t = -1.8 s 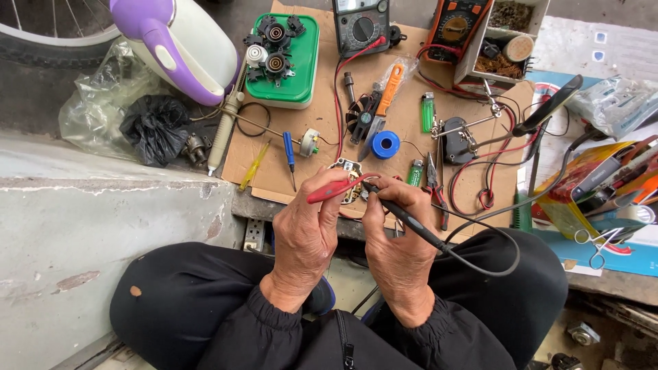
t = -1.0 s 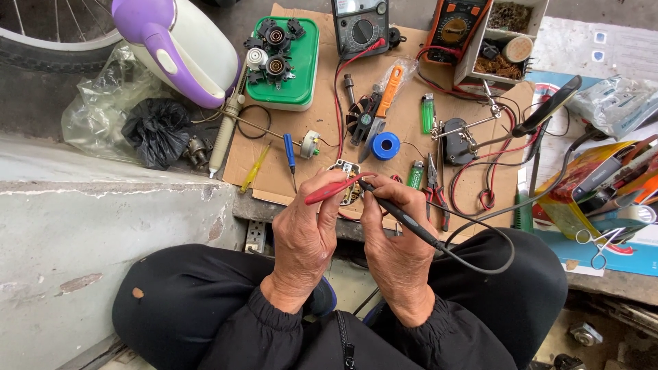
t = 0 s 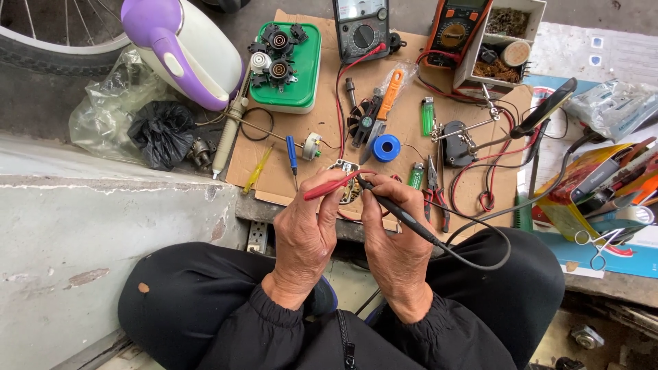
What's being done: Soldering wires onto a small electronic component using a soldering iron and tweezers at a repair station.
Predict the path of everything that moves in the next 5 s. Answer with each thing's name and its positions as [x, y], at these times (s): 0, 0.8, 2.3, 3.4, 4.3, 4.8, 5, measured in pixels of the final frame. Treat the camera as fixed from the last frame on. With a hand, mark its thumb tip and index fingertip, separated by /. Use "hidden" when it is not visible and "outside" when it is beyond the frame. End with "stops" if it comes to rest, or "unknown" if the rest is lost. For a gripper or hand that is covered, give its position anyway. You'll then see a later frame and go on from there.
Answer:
red multimeter probe: [326, 187] [327, 188] [305, 177] [307, 177] [308, 177] [313, 184] [319, 187]
left hand: [339, 192]/[338, 173] [339, 191]/[337, 174] [321, 184]/[322, 163] [323, 185]/[324, 166] [325, 187]/[324, 168] [331, 191]/[327, 176] [334, 190]/[330, 176]

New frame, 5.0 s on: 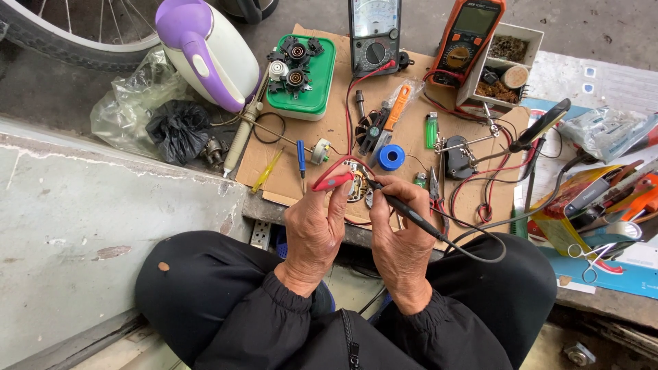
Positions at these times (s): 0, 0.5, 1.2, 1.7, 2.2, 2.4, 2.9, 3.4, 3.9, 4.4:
red multimeter probe: [333, 182] [330, 185] [334, 183] [339, 178] [328, 161] [330, 155] [335, 166] [346, 161] stops
left hand: [347, 186]/[344, 173] [347, 187]/[345, 171] [347, 188]/[346, 173] [351, 181]/[350, 166] [345, 170]/[343, 159] [349, 168]/[344, 159] [350, 175]/[344, 170] [361, 171]/[355, 165] stops

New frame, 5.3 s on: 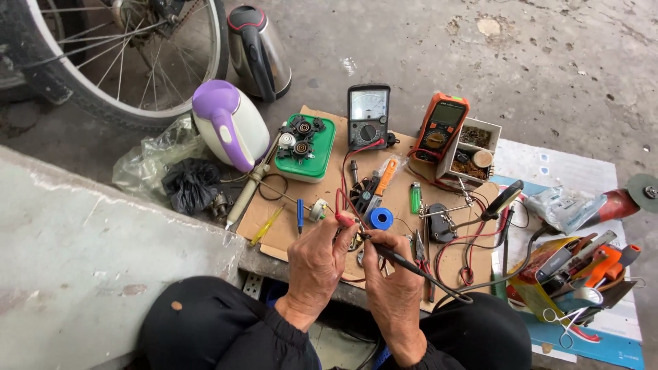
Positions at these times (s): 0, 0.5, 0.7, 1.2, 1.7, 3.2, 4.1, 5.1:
red multimeter probe: [344, 219] [357, 210] [357, 215] [354, 239] [357, 243] [379, 234] [420, 260] [480, 238]
black multimeter probe: [401, 260] [421, 258] [422, 262] [425, 274] [424, 285] [413, 276] [467, 239] [500, 253]
round open switch component with brass contacts: [353, 238] [353, 238] [353, 238] [353, 238] hidden hidden [339, 259] [326, 230]
left hand: [357, 228]/[350, 224] [354, 233]/[345, 224] [351, 241]/[342, 231] [346, 258]/[340, 250] [346, 262]/[340, 252] [353, 257]/[359, 240] [351, 263]/[330, 236] [342, 234]/[331, 201]
right hand: [368, 245]/[370, 239] [378, 255]/[384, 251] [375, 262]/[381, 259] [367, 272]/[369, 272] [369, 277]/[371, 275] [368, 267]/[366, 255] [451, 255]/[438, 266] [389, 285]/[388, 294]

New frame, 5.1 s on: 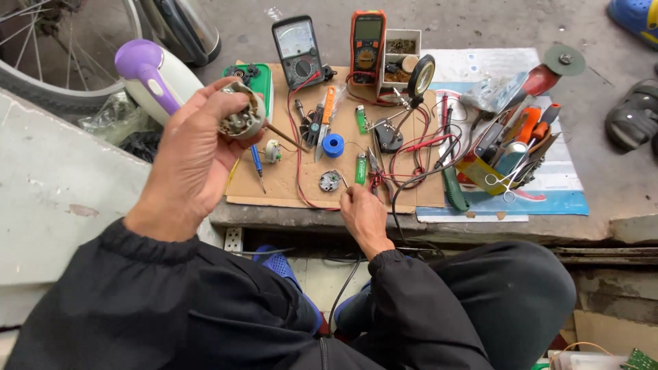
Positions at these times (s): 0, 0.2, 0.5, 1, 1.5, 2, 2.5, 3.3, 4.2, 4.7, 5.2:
round open switch component with brass contacts: [241, 112] [257, 111] [242, 100] [254, 103] [259, 110] [277, 126] [276, 131] [281, 146] [285, 153] stops
metal tweezers: [376, 151] [376, 151] [376, 151] [376, 151] [368, 144] [362, 171] [343, 164] hidden hidden hidden hidden
left hand: [243, 97]/[234, 80] [258, 99]/[250, 86] [234, 85]/[235, 76] [238, 97]/[245, 85] [248, 109]/[254, 91] [263, 122]/[271, 109] [266, 127]/[272, 114] [273, 139]/[277, 131] [275, 146]/[275, 138] stops
right hand: [348, 195]/[350, 204] [371, 167]/[363, 176] [384, 151]/[387, 161] [380, 155]/[386, 159] [375, 159]/[382, 155] [384, 173]/[385, 171] [357, 151]/[355, 144] [351, 154]/[364, 129] unknown

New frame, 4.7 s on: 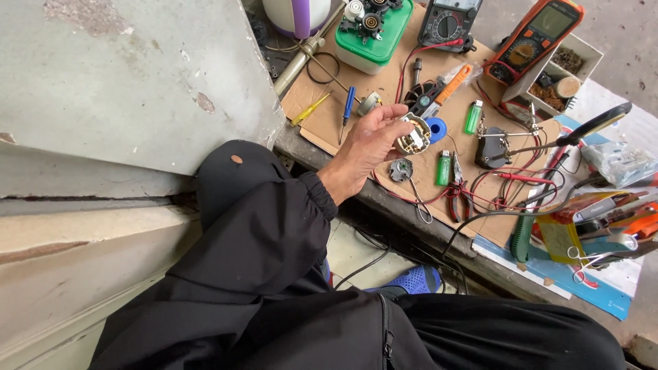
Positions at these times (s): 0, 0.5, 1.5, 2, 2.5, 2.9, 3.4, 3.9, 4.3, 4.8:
round open switch component with brass contacts: [412, 135] [414, 135] [413, 138] [412, 143] [406, 137] [404, 139] [405, 142] [402, 149] [378, 160] [379, 162]
metal tweezers: hidden hidden hidden hidden [527, 171] [505, 144] [499, 159] [490, 158] [485, 155] [490, 159]
left hand: [412, 126]/[406, 111] [414, 128]/[407, 112] [413, 131]/[405, 115] [409, 134]/[410, 121] [404, 130]/[404, 117] [401, 131]/[402, 116] [400, 136]/[401, 120] [394, 148]/[399, 127] [371, 161]/[375, 138] [370, 162]/[374, 139]

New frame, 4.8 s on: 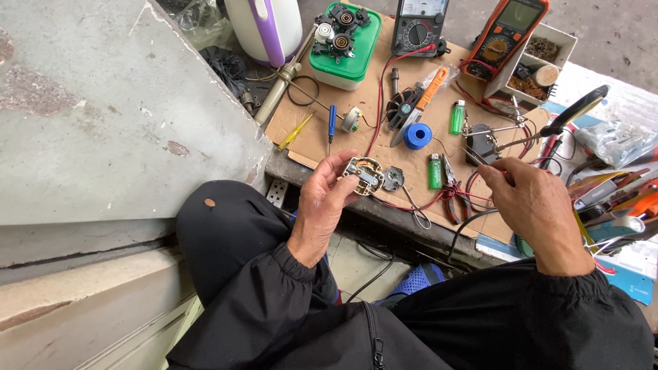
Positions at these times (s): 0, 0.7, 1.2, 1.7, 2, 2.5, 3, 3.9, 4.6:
round open switch component with brass contacts: [364, 176] [366, 184] [368, 184] stops
left hand: [355, 177]/[357, 154] [358, 186]/[360, 163] [359, 185]/[361, 162] [363, 187]/[364, 164] [363, 186]/[365, 164] [363, 186]/[365, 164] [363, 188]/[365, 165] [363, 188]/[365, 166] [361, 194]/[366, 166]

